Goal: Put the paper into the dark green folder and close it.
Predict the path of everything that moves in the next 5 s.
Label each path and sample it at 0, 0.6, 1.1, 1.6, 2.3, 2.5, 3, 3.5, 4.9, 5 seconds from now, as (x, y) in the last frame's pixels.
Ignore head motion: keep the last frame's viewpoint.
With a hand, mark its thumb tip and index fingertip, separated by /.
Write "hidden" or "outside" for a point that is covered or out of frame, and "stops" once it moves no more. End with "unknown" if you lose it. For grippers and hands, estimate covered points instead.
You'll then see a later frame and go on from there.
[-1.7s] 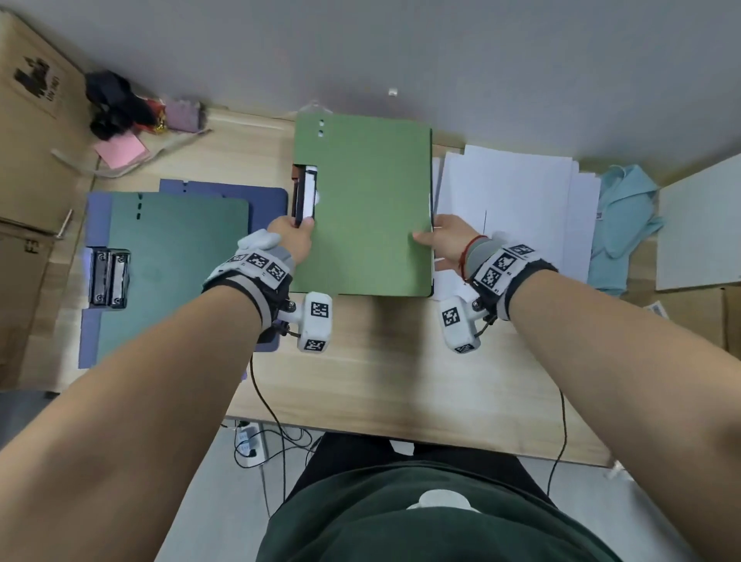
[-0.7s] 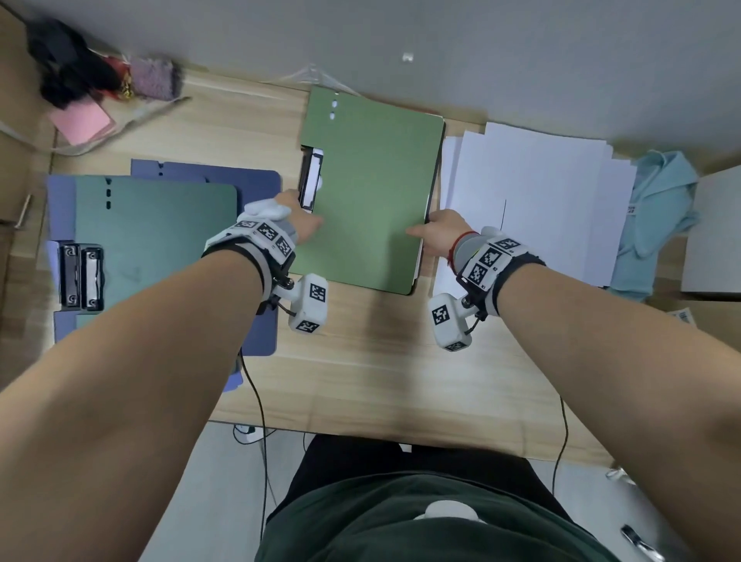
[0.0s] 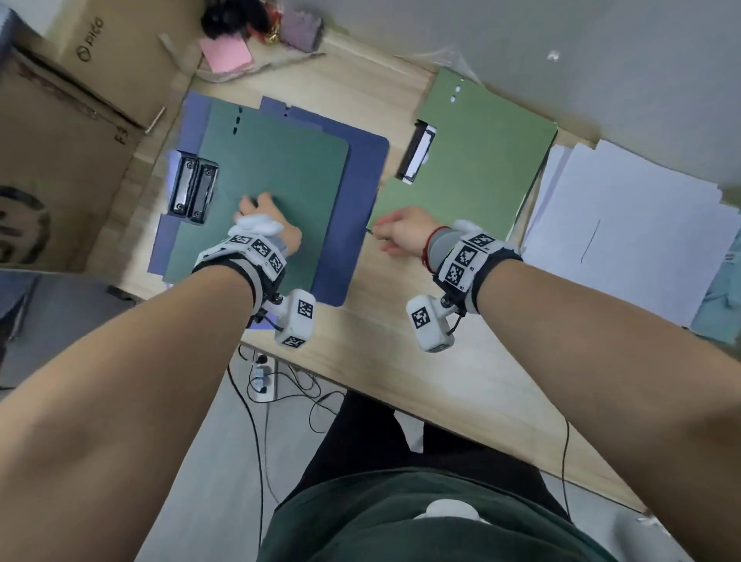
dark green folder: (262, 195) (273, 205) (370, 213) (469, 289) (481, 310) (445, 296) (406, 278) (401, 271) stops
white paper sheets with a line mark: (614, 238) (614, 238) (614, 238) (614, 238) (614, 238) (614, 238) (614, 238) (614, 238) (578, 230) (579, 233)
left hand: (284, 230)/(266, 201) (275, 232)/(268, 211) (324, 202)/(288, 177) (439, 288)/(403, 257) (538, 201)/(494, 184) (428, 174)/(407, 167) (331, 252)/(335, 215) (393, 247)/(383, 249) (555, 264)/(548, 240) (556, 264)/(549, 238)
right hand: (370, 233)/(373, 230) (310, 234)/(316, 237) (425, 242)/(420, 221) (528, 326)/(523, 309) (536, 218)/(506, 258) (459, 245)/(443, 253) (449, 295)/(447, 287) (477, 283)/(471, 282) (627, 248)/(627, 262) (646, 255)/(649, 272)

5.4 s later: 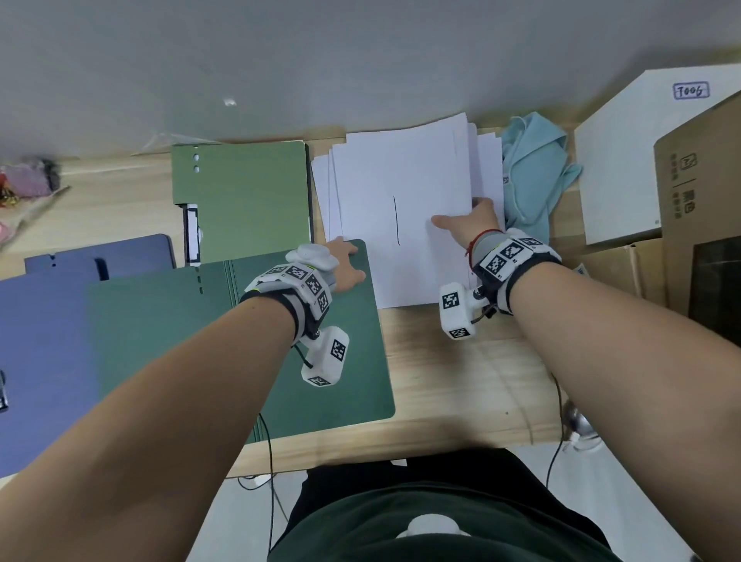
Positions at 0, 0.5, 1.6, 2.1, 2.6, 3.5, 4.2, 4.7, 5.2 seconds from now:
white paper sheets with a line mark: (399, 214) (409, 173) (392, 163) (320, 277) (336, 318) (333, 325) (322, 328) stops
left hand: (361, 270)/(354, 244) (364, 230)/(328, 196) (322, 180)/(314, 182) (253, 283)/(250, 294) (267, 349)/(247, 356) (261, 352)/(262, 348) (267, 346)/(258, 349) (263, 344)/(252, 345) (185, 356)/(130, 350)
right hand: (437, 217)/(465, 205) (463, 190)/(463, 183) (439, 176)/(439, 163) (350, 281)/(366, 286) (361, 319)/(376, 315) (352, 326)/(373, 325) (338, 331)/(368, 318) (359, 333)/(379, 339) (260, 327)/(270, 302)

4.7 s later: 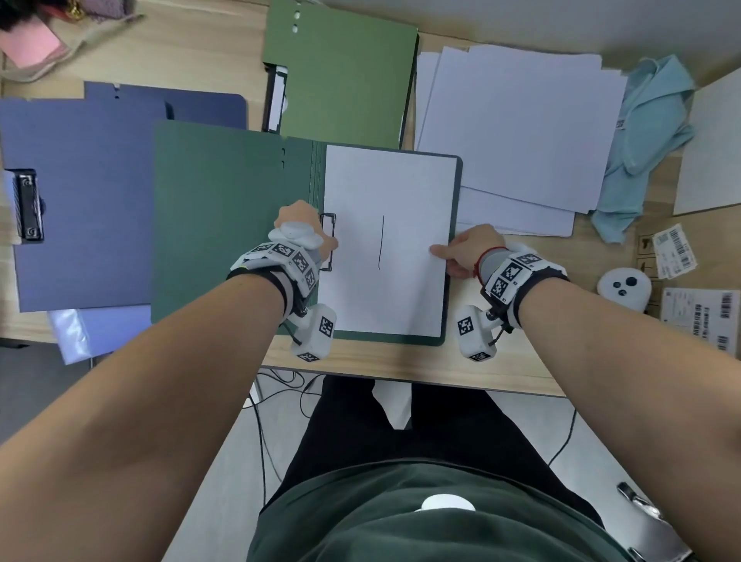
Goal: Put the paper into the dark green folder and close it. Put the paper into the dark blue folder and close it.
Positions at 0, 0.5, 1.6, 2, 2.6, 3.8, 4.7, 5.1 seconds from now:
dark green folder: (307, 235) (307, 235) (389, 230) (385, 242) (380, 185) (354, 143) (405, 93) (405, 93)
dark blue folder with black interior: (83, 205) (83, 205) (83, 205) (83, 205) (83, 205) (83, 205) (134, 209) (167, 231)
left hand: (326, 239)/(319, 234) (252, 226)/(195, 204) (331, 160)/(324, 180) (363, 231)/(320, 227) (309, 132)/(303, 143) (277, 162)/(258, 145) (196, 269)/(144, 245) (188, 287)/(160, 260)
right hand: (430, 248)/(450, 259) (344, 209)/(353, 190) (455, 99)/(407, 158) (454, 218)/(457, 228) (447, 183)/(465, 182) (382, 143)/(389, 139) (190, 219)/(201, 218) (170, 239)/(191, 232)

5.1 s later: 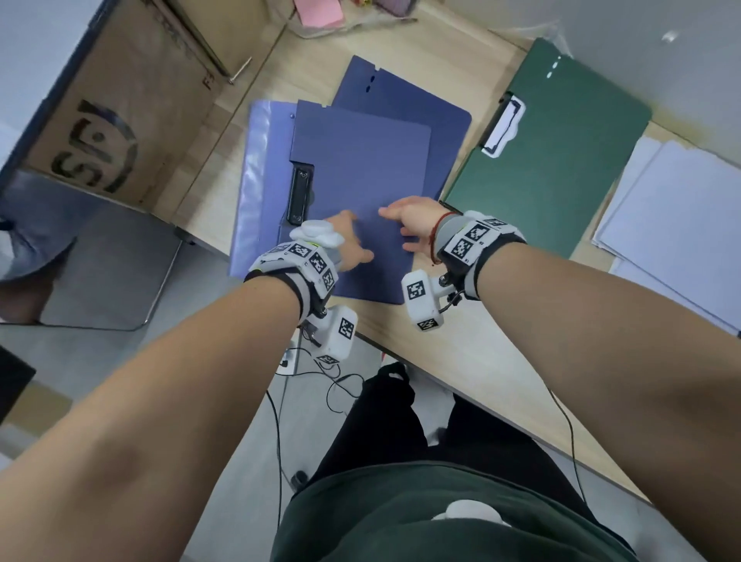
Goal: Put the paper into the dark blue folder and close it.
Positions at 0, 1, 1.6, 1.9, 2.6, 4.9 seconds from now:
dark blue folder with black interior: (359, 199) (462, 166) (554, 141) (590, 223) (596, 260) (532, 266)
left hand: (371, 255)/(347, 222) (464, 127)/(411, 155) (595, 100)/(525, 115) (548, 198)/(502, 235) (513, 228)/(494, 238) (505, 162)/(531, 76)
right hand: (380, 209)/(388, 210) (521, 234)/(521, 232) (642, 188)/(589, 208) (665, 252)/(654, 247) (664, 288)/(658, 278) (566, 277)/(561, 273)

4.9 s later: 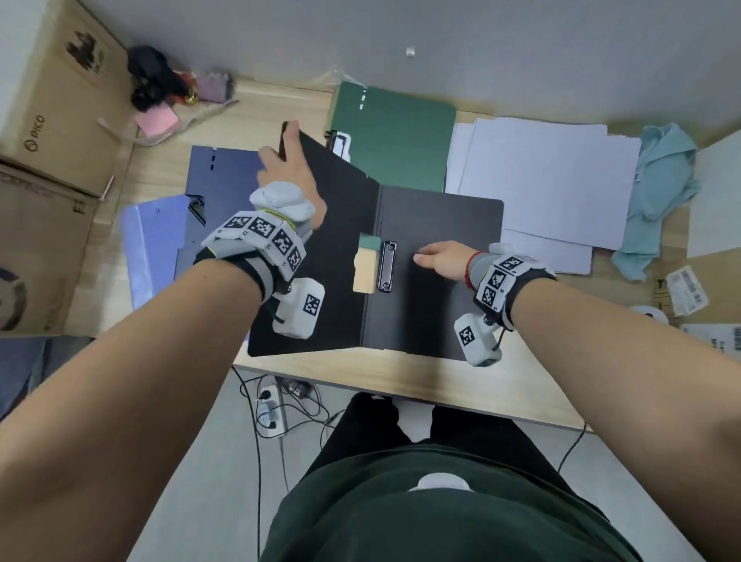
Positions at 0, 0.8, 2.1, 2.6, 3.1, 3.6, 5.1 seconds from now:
blank white paper sheets: (548, 182) (548, 182) (580, 139) (578, 88) (494, 116) (471, 159) (462, 265)
left hand: (303, 191)/(288, 124) (395, 217)/(389, 203) (475, 220)/(480, 202) (477, 179)/(441, 127) (436, 140)/(414, 123) (413, 163)/(408, 148) (396, 269)/(382, 257)
right hand: (413, 259)/(419, 256) (460, 227)/(455, 231) (565, 181)/(569, 195) (580, 128)/(576, 118) (531, 138)/(535, 113) (509, 168)/(516, 145) (487, 273)/(502, 286)

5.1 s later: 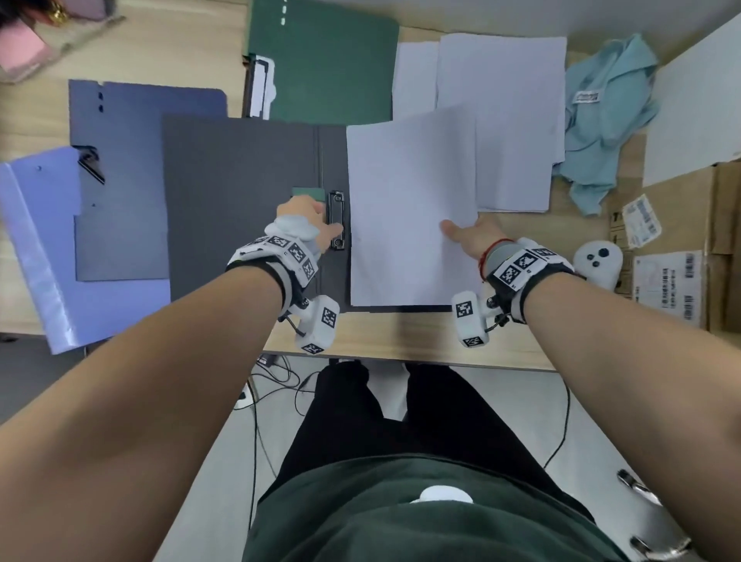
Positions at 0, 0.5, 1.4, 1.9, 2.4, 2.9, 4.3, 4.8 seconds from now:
dark blue folder with black interior: (318, 214) (318, 214) (318, 214) (318, 214) (318, 214) (318, 214) (328, 212) (401, 220)
blank white paper sheets: (412, 211) (409, 211) (399, 210) (395, 214) (394, 215) (397, 234) (397, 234) hidden
left hand: (340, 221)/(325, 209) (343, 221)/(329, 218) (337, 225)/(336, 220) (344, 223)/(338, 220) (345, 225)/(328, 223) (346, 223)/(326, 225) (322, 74)/(322, 115) (356, 207)/(326, 215)
right hand: (441, 219)/(457, 231) (441, 220)/(466, 227) (423, 223)/(443, 234) (415, 228)/(440, 233) (422, 222)/(452, 223) (459, 227)/(457, 224) (363, 36)/(336, 130) (460, 174)/(459, 197)

